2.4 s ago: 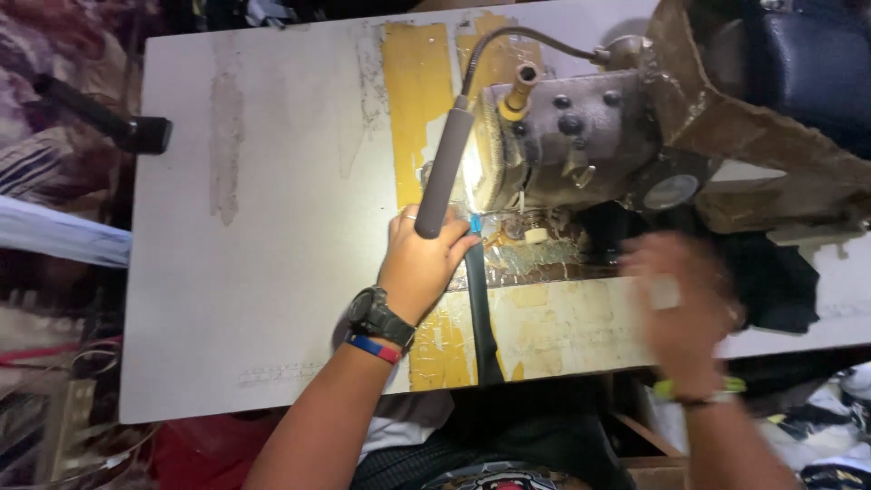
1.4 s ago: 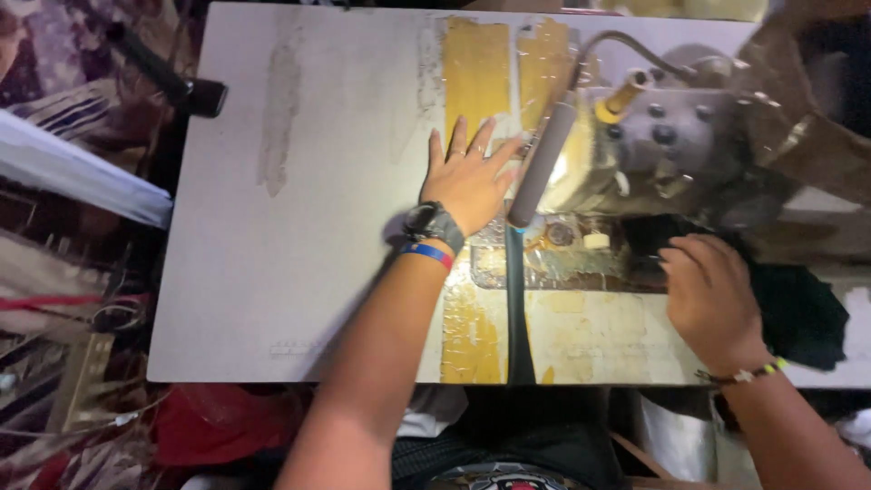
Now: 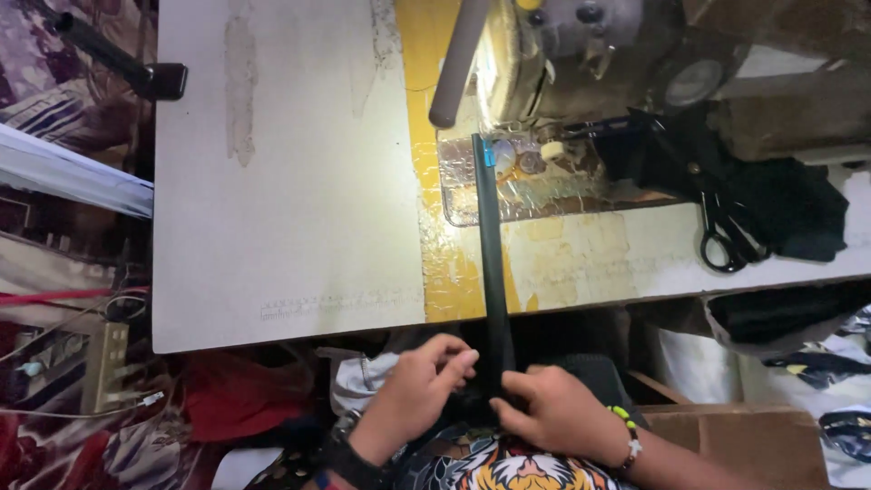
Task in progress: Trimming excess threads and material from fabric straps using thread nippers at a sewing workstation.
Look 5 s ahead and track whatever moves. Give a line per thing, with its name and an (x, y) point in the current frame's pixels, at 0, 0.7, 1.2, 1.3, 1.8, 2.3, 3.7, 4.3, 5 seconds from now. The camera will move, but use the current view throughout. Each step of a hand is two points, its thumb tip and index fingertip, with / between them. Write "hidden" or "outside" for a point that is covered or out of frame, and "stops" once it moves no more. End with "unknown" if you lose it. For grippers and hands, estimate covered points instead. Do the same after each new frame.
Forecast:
black fabric strap: (495, 293) (493, 287) (493, 278) (495, 274) (491, 255) (487, 231) (489, 209) (485, 180) (487, 171)
left hand: (475, 354)/(474, 354) (507, 359)/(515, 371) (507, 362)/(514, 376) (506, 361)/(513, 377) (492, 338)/(501, 344) (496, 315)/(498, 324) (493, 322)/(489, 323) (497, 285)/(506, 302) (503, 294)/(512, 321)
right hand: (494, 402)/(524, 405) (550, 346)/(551, 349) (520, 347)/(497, 325) (517, 343)/(495, 327) (494, 273)/(484, 267) (497, 202)/(481, 202) (496, 246)/(484, 245) (509, 200)/(496, 188) (530, 318)/(512, 301)

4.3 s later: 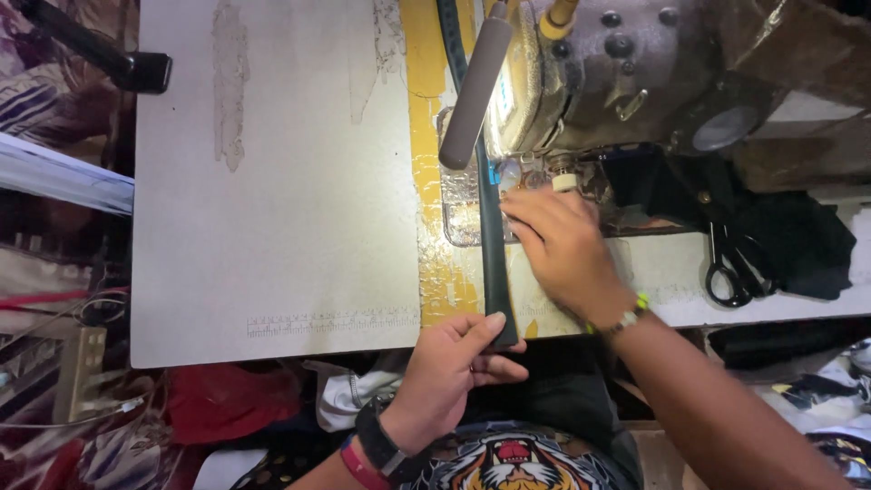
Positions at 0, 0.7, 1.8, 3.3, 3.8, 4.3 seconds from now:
black fabric strap: (489, 197) (495, 192) (490, 178) (461, 70) (462, 71) (463, 59)
left hand: (498, 314)/(506, 332) (504, 325)/(513, 354) (498, 265)/(491, 233) (479, 198)/(487, 182) (482, 151)/(484, 139) (477, 148)/(482, 125)
right hand: (514, 223)/(501, 210) (533, 357)/(515, 337) (511, 359)/(493, 353) (569, 227)/(570, 201) unknown

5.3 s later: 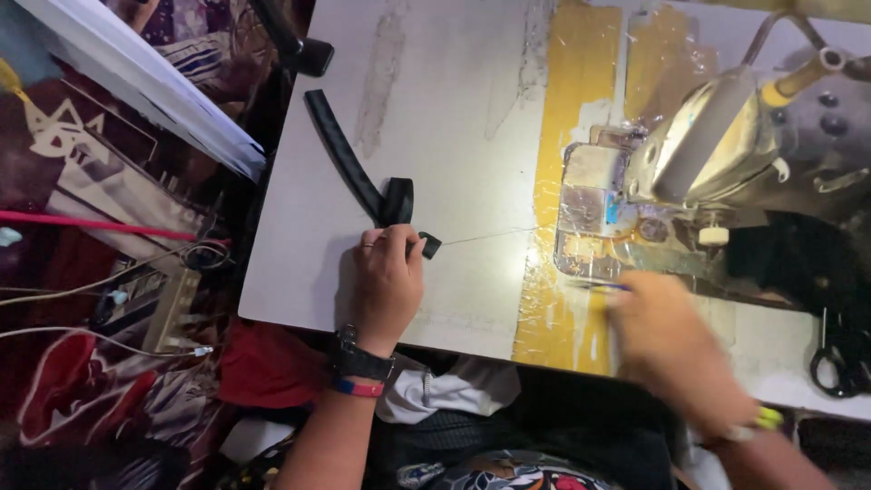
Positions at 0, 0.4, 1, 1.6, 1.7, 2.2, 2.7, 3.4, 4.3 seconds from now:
black fabric strap: (374, 201) (372, 201) (573, 423) (587, 381) (641, 391) (663, 385) (650, 369) (525, 283) (521, 284)
blue thread nippers: (606, 284) (471, 258) (770, 300) stops
left hand: (420, 247)/(415, 244) (410, 252)/(412, 235) (445, 292)/(485, 297) (475, 427)/(473, 398) (620, 459)/(625, 438) (672, 396)/(672, 383) (660, 380)/(649, 371) (456, 321)/(455, 297) (601, 257)/(597, 252)
right hand: (614, 301)/(617, 299) (491, 281)/(495, 280) outside (705, 402)/(707, 392) (682, 404)/(678, 392) (675, 392)/(645, 373) (651, 387)/(650, 397) (611, 232)/(615, 237) (639, 243)/(633, 238)

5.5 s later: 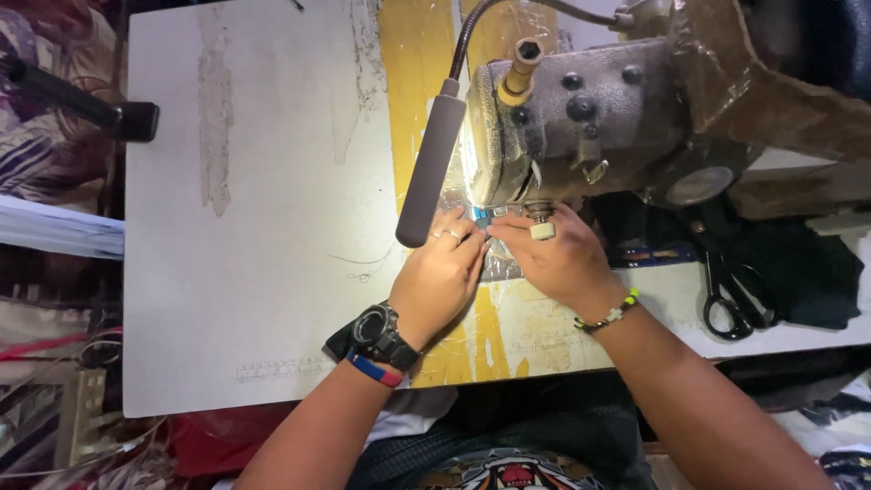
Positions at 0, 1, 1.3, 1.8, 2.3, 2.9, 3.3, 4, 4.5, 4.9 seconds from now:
black fabric strap: (401, 297) (404, 292) (399, 293) (402, 287) (402, 289) (391, 274) (396, 280) (394, 274) (422, 241) (389, 255)
left hand: (486, 245)/(485, 234) (482, 245)/(479, 234) (480, 252)/(477, 235) (475, 257)/(475, 243) (474, 257)/(473, 250) (466, 230)/(466, 234) (468, 237)/(467, 240) (466, 234)/(465, 235) (466, 174)/(461, 170) (446, 168)/(444, 166)
right hand: (506, 226)/(492, 231) (503, 231)/(489, 231) (504, 232)/(488, 231) (826, 243)/(849, 223) (792, 257)/(801, 238) (789, 261)/(835, 229) (786, 267)/(835, 225) (789, 267)/(811, 230) unknown

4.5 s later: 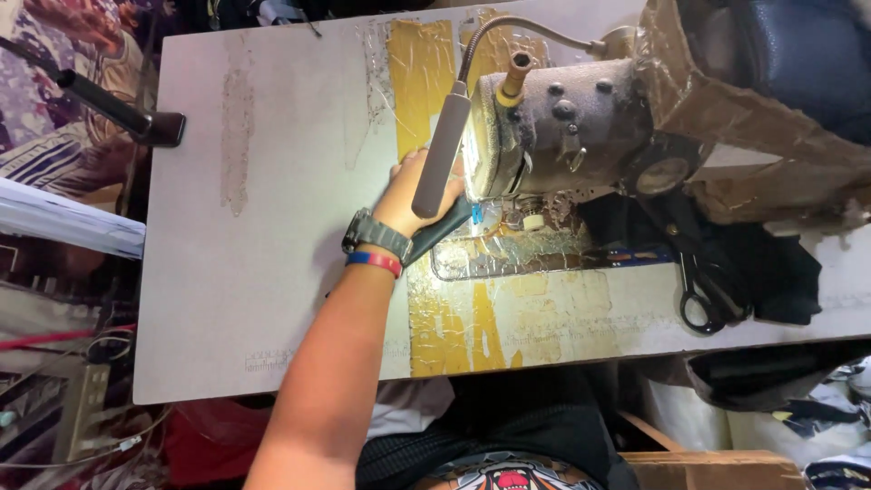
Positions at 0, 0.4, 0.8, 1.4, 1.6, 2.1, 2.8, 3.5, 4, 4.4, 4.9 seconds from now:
black fabric strap: (422, 241) (390, 255) (350, 291) (353, 298) (351, 299) (349, 298) (350, 312) (374, 313) (487, 396) (538, 448) (543, 382)
blue thread nippers: (630, 257) (630, 257) (630, 257) (391, 274) (377, 242) (376, 237) (365, 227) (636, 262) stops
left hand: (463, 179)/(459, 176) (445, 175)/(443, 174) (341, 220)/(334, 220) (325, 218)/(322, 219) (322, 216)/(320, 217) (318, 217)/(319, 219) (334, 223)/(331, 226) (378, 261)/(375, 257) (490, 417)/(482, 412) (428, 273)/(419, 244) (556, 398)/(552, 407)

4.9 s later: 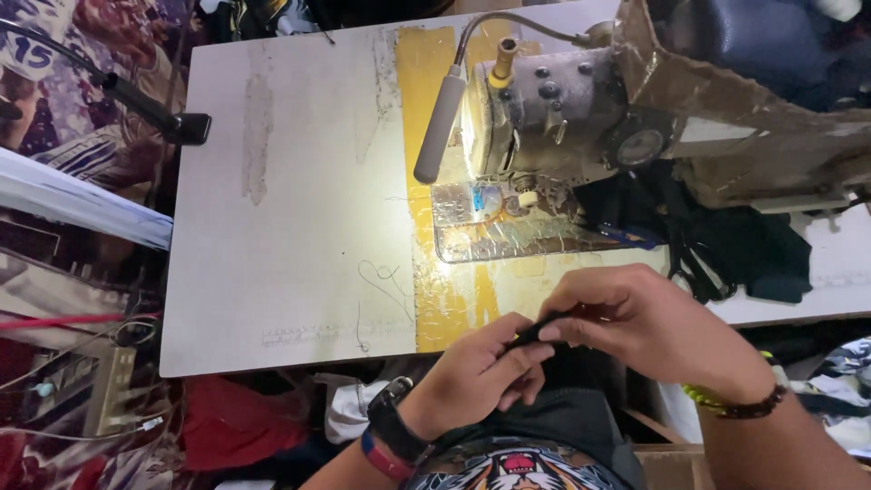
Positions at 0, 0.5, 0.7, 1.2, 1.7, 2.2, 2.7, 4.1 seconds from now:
black fabric strap: (531, 333) (530, 325) (395, 292) (454, 188) (456, 188) (334, 185) (323, 173) (468, 286)
blue thread nippers: (619, 234) (619, 234) (619, 234) (619, 234) (619, 234) (605, 228) (581, 259) (539, 300)
left hand: (543, 348)/(540, 359) (388, 365)/(403, 343) (269, 285)/(271, 266) (476, 126)/(474, 92) (503, 67)/(482, 55) (312, 127)/(304, 118) (304, 183)/(301, 175) (468, 273)/(473, 245)
right hand: (548, 328)/(547, 327) (660, 300)/(656, 290) (545, 304)/(542, 297) (454, 269)/(462, 264) (474, 284)/(482, 271) (603, 238)/(602, 222) (558, 279)/(562, 242) (486, 337)/(497, 293)

